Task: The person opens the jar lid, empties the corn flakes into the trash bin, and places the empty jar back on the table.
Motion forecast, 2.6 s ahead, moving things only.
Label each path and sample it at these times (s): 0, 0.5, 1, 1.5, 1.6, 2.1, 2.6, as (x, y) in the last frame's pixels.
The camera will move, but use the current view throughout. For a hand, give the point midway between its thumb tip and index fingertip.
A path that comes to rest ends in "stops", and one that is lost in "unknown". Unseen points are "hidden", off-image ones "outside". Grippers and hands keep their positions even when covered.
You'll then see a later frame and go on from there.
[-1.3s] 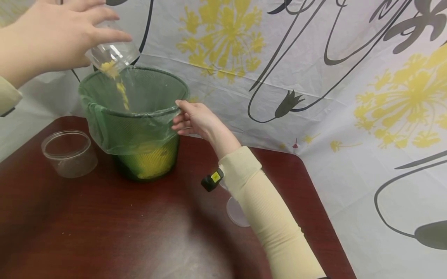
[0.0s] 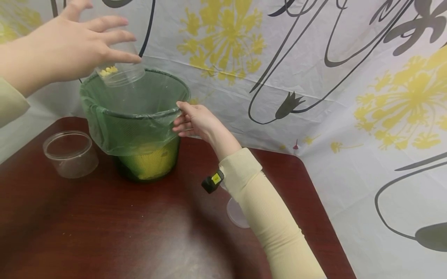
clear plastic jar: (115, 56) (118, 60) (115, 63) (100, 68) (99, 68) (101, 68) hidden
left hand: (117, 52) (119, 58) (117, 62) (102, 66) stops

